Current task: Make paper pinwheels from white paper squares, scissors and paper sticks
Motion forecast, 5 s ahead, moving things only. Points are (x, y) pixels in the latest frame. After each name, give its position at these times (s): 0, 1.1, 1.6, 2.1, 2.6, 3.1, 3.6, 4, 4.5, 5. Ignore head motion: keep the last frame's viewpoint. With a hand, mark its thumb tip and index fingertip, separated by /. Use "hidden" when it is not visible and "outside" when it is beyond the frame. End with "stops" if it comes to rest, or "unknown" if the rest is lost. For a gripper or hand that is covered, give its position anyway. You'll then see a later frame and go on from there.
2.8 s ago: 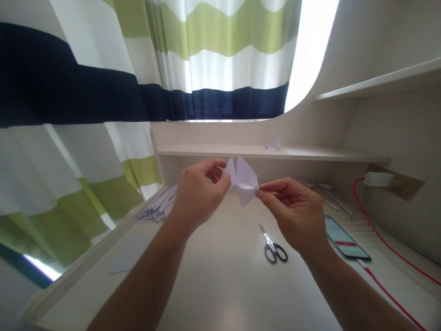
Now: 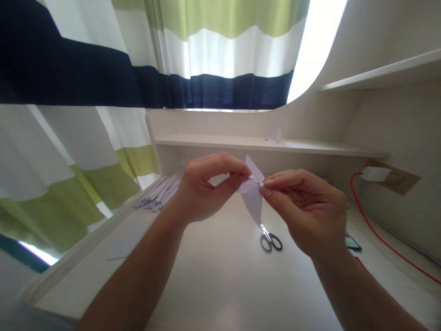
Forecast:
white paper pinwheel: (252, 186) (250, 189) (249, 191) (249, 191) (249, 191) (249, 192) (247, 194) (243, 193) (243, 194) (242, 196)
left hand: (246, 177)/(252, 178) (246, 179)/(255, 180) (247, 179)/(255, 181) (243, 181)/(247, 180) (244, 186)/(250, 184) (244, 187)/(252, 184) (245, 188)/(256, 186) (245, 187)/(248, 184) (242, 188)/(249, 190) (244, 186)/(246, 190)
right hand: (262, 189)/(266, 187) (260, 192)/(261, 188) (260, 193)/(261, 190) (258, 192)/(260, 188) (258, 191)/(260, 188) (256, 189)/(259, 187) (254, 191)/(256, 188) (250, 191)/(254, 189) (250, 192)/(253, 189) (248, 195)/(252, 187)

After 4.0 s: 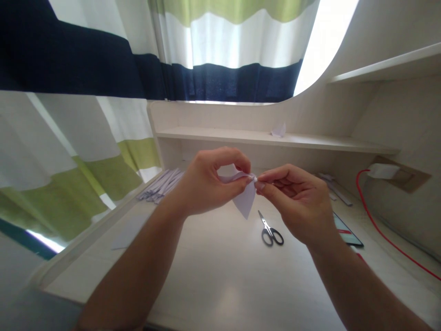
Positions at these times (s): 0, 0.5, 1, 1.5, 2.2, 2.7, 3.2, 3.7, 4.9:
white paper pinwheel: (247, 187) (247, 188) (246, 190) (250, 181) (265, 168) (265, 165) (266, 164) (267, 165) (270, 166)
left hand: (249, 181)/(253, 178) (246, 182)/(253, 184) (248, 180)/(251, 184) (256, 180)/(264, 170) (262, 181)/(261, 163) (262, 165)/(257, 164) (260, 163)/(261, 160) (260, 167)/(263, 164) (273, 165)/(269, 161)
right hand: (254, 185)/(259, 183) (254, 186)/(257, 183) (252, 189)/(256, 181) (258, 181)/(262, 177) (276, 168)/(283, 166) (274, 172)/(281, 169) (274, 173)/(277, 172) stops

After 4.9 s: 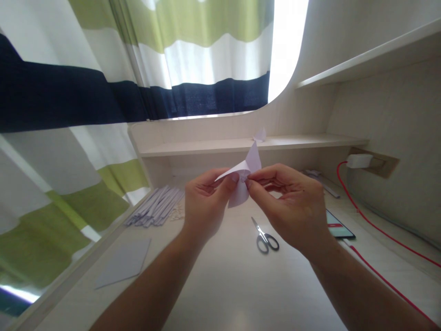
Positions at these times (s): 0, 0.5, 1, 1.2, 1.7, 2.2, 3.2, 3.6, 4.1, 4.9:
white paper pinwheel: (242, 176) (243, 178) (248, 184) (248, 186) (248, 186) (247, 186) stops
left hand: (243, 174)/(241, 170) (238, 178)/(242, 173) (242, 187)/(241, 180) (243, 190)/(242, 181) (244, 189)/(243, 181) (244, 186)/(243, 182) (235, 183)/(239, 179) stops
right hand: (247, 183)/(246, 180) (246, 183)/(246, 180) (245, 190)/(248, 178) (248, 189)/(249, 179) (249, 191)/(251, 182) (243, 188)/(250, 181) (243, 190)/(248, 177) (241, 189)/(244, 175) (248, 184)/(242, 180) (240, 188)/(241, 187)

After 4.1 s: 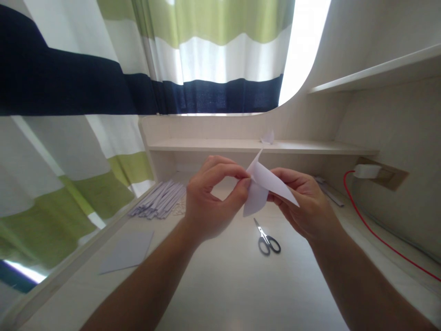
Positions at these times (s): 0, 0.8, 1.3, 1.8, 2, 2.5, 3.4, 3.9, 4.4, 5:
white paper pinwheel: (258, 182) (259, 184) (258, 183) (257, 184) (256, 183) (255, 187) (244, 182) (247, 183) stops
left hand: (249, 181)/(253, 179) (250, 182)/(253, 180) (252, 183)/(255, 181) (248, 182)/(251, 182) (247, 183)/(248, 184) (248, 189)/(253, 188) (243, 193)/(244, 187) (250, 190)/(253, 185) (247, 188)/(253, 188) (240, 188)/(242, 193)
right hand: (265, 184)/(256, 179) (255, 187)/(255, 186) (256, 187)/(254, 185) (254, 190)/(254, 183) (253, 191)/(252, 182) (253, 191)/(252, 187) (268, 177)/(269, 176) (256, 189)/(254, 188) (256, 189)/(255, 193) (249, 189)/(250, 192)

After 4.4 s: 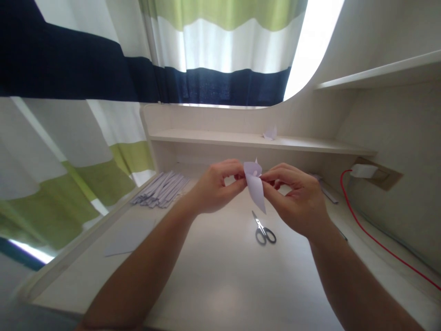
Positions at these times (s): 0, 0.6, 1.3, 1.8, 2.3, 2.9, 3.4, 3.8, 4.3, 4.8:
white paper pinwheel: (254, 179) (252, 178) (248, 186) (242, 214) (235, 213) (244, 178) (264, 155) (264, 162) (266, 163) (255, 166)
left hand: (251, 181)/(257, 181) (244, 182)/(245, 186) (241, 187)/(242, 190) (235, 211)/(235, 215) (223, 204)/(226, 200) (234, 179)/(235, 172) (256, 161)/(259, 154) (258, 165)/(259, 162) (259, 170)/(263, 164) (248, 168)/(251, 160)
right hand: (259, 183)/(258, 187) (252, 183)/(252, 186) (245, 190)/(245, 188) (239, 216)/(239, 215) (243, 212)/(239, 214) (253, 182)/(253, 180) (274, 170)/(277, 156) (268, 179)/(277, 169) (271, 176)/(274, 166) (252, 174)/(252, 167)

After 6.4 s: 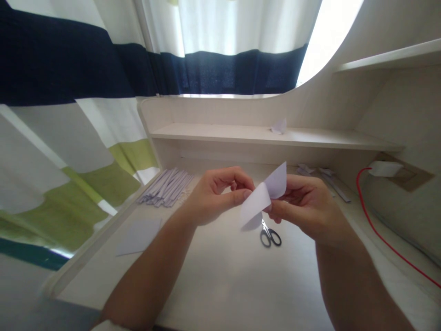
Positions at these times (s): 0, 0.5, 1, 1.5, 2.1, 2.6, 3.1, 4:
white paper pinwheel: (262, 197) (261, 192) (259, 187) (259, 185) (257, 183) (260, 184) (257, 185) (253, 213)
left hand: (258, 195)/(255, 196) (255, 188)/(255, 189) (249, 182)/(252, 184) (251, 182)/(253, 185) (247, 179)/(250, 181) (249, 181)/(253, 183) (246, 184)/(251, 185) (236, 199)/(241, 204)
right hand: (259, 212)/(259, 201) (260, 194)/(257, 189) (261, 188)/(257, 177) (258, 192)/(256, 173) (267, 181)/(257, 169) (260, 182)/(259, 170) (253, 185)/(257, 168) (260, 211)/(249, 188)

